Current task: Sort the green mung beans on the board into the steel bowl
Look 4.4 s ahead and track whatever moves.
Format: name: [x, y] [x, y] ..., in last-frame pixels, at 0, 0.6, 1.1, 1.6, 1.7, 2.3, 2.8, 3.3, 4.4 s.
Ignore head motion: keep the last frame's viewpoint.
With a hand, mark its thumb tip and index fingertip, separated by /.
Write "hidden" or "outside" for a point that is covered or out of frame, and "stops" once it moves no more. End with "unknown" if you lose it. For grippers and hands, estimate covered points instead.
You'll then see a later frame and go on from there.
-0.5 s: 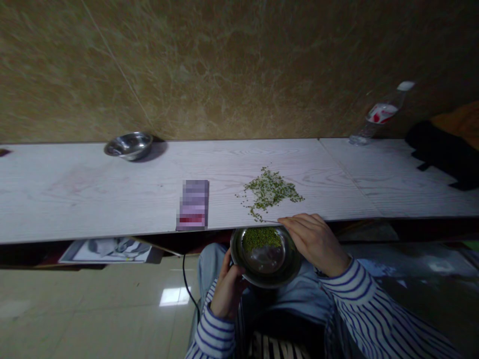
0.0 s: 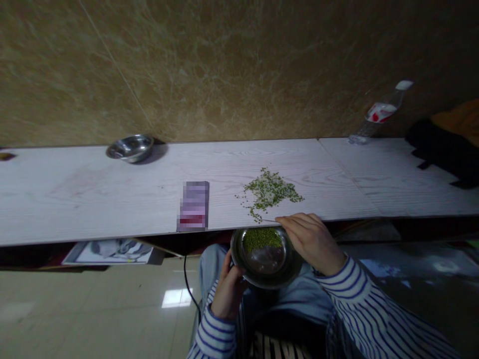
small metal knife: [272, 220] [268, 216] [267, 219] [266, 220] [265, 220] [263, 215] [258, 208] [263, 215] [257, 216]
right hand: [286, 227]/[275, 221] [282, 223]/[271, 217] [281, 225]/[269, 220] [281, 226]/[269, 220] [279, 225]/[268, 220] [276, 222]/[266, 214] [271, 214]/[261, 209] [277, 222]/[266, 215] [271, 223]/[260, 216]

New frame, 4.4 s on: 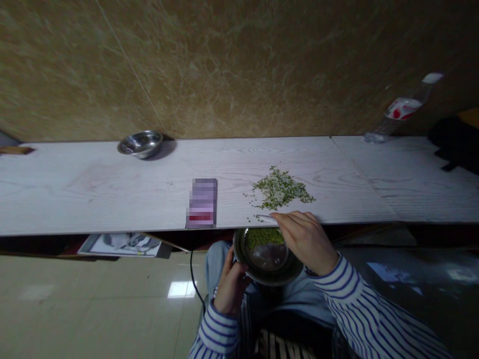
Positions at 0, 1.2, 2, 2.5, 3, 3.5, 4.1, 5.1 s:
steel bowl with mung beans: [268, 255] [261, 255] [261, 253] [257, 253] [258, 253] [260, 253] [263, 253] [265, 254]
small metal knife: [266, 216] [263, 215] [264, 195] [247, 193] [246, 199] [258, 209] [269, 207] [271, 212]
left hand: [246, 264]/[240, 241] [237, 264]/[232, 241] [237, 261]/[232, 238] [235, 262]/[230, 239] [236, 261]/[231, 240] [237, 262]/[233, 239] [240, 260]/[235, 238] [242, 261]/[237, 239]
right hand: [281, 224]/[270, 217] [274, 223]/[265, 214] [273, 197]/[267, 190] [254, 197]/[248, 193] [258, 201]/[250, 199] [271, 210]/[262, 208] [282, 212]/[274, 206] [285, 218]/[275, 213]

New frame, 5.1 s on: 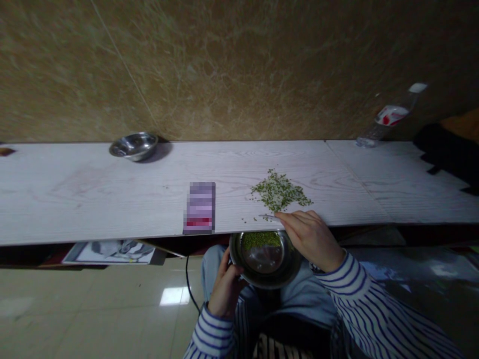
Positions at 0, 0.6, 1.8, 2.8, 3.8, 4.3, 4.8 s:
small metal knife: [270, 216] [271, 217] [275, 224] [260, 221] [270, 223] [274, 205] [285, 186]
left hand: [242, 267]/[235, 244] [242, 267]/[235, 244] [245, 268]/[238, 244] [241, 267]/[234, 245] [238, 268]/[232, 246] [242, 263]/[236, 242] [248, 259]/[241, 239]
right hand: [285, 222]/[274, 217] [284, 224]/[275, 218] [290, 231]/[278, 224] [273, 228]/[263, 220] [282, 230]/[273, 222] [285, 207]/[277, 201] [295, 191]/[287, 186]

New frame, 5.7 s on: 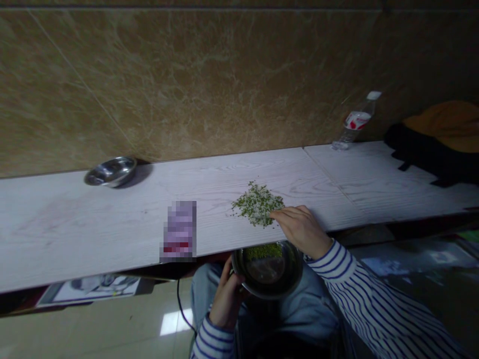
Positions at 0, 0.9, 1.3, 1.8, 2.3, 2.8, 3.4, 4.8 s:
steel bowl with mung beans: [267, 269] [278, 269] [281, 270] [280, 271] [278, 270] [279, 270] [278, 271] [271, 272]
small metal knife: [265, 216] [288, 219] [291, 223] [284, 227] [280, 231] [281, 234] [280, 238] [269, 231]
left hand: [243, 275]/[237, 253] [255, 279]/[248, 254] [258, 279]/[250, 254] [257, 279]/[249, 254] [255, 279]/[247, 254] [255, 280]/[247, 254] [256, 281]/[247, 256] [248, 282]/[240, 256]
right hand: [278, 220]/[267, 217] [303, 226]/[292, 220] [305, 230]/[294, 223] [300, 233]/[288, 226] [296, 237]/[284, 231] [298, 242]/[286, 235] [297, 246]/[285, 241] [284, 238]/[272, 233]

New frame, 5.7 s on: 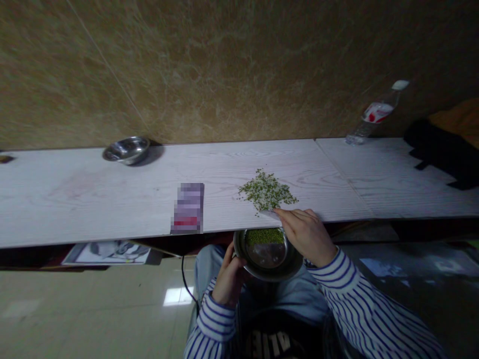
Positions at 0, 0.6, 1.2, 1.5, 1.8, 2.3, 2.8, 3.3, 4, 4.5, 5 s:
small metal knife: [269, 213] [265, 214] [268, 213] [266, 214] [261, 215] [260, 228] [266, 207] [263, 192] [272, 186] [272, 203] [282, 206]
pile of mung beans and rice: [266, 191] [266, 191] [266, 191] [266, 191] [266, 191] [266, 191] [266, 191] [259, 185] [262, 188] [265, 192] [268, 194]
right hand: [282, 218]/[273, 211] [277, 219]/[267, 213] [280, 218]/[270, 212] [278, 219]/[268, 213] [272, 219]/[263, 214] [275, 233]/[263, 228] [278, 210]/[269, 206] [274, 192]/[265, 190] [284, 190]/[274, 186] [286, 207]/[275, 203] [295, 212]/[284, 207]

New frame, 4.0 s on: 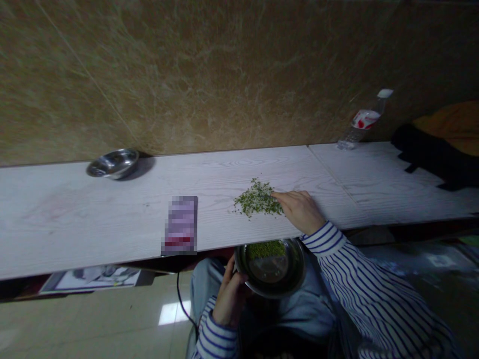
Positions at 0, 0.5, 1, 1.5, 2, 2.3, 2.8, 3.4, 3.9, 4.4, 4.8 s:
steel bowl with mung beans: [269, 267] [273, 269] [275, 270] [280, 269] [282, 271] [284, 271] [282, 272] stops
small metal knife: [268, 196] [269, 215] [279, 218] [291, 222] [293, 231] [293, 227] [294, 230] [295, 227] [294, 231] [288, 233] [286, 228]
left hand: [247, 274]/[240, 252] [251, 277]/[244, 253] [253, 279]/[245, 254] [256, 279]/[249, 255] [261, 279]/[252, 255] [261, 281]/[253, 256] [260, 279]/[252, 256] stops
right hand: [280, 200]/[270, 196] [284, 219]/[272, 215] [293, 224]/[281, 219] [308, 230]/[295, 223] [310, 243]/[297, 233] [310, 237]/[296, 228] [311, 240]/[298, 233] [310, 234]/[297, 226] [310, 241]/[298, 234] [305, 242]/[292, 233] [302, 238]/[289, 230]

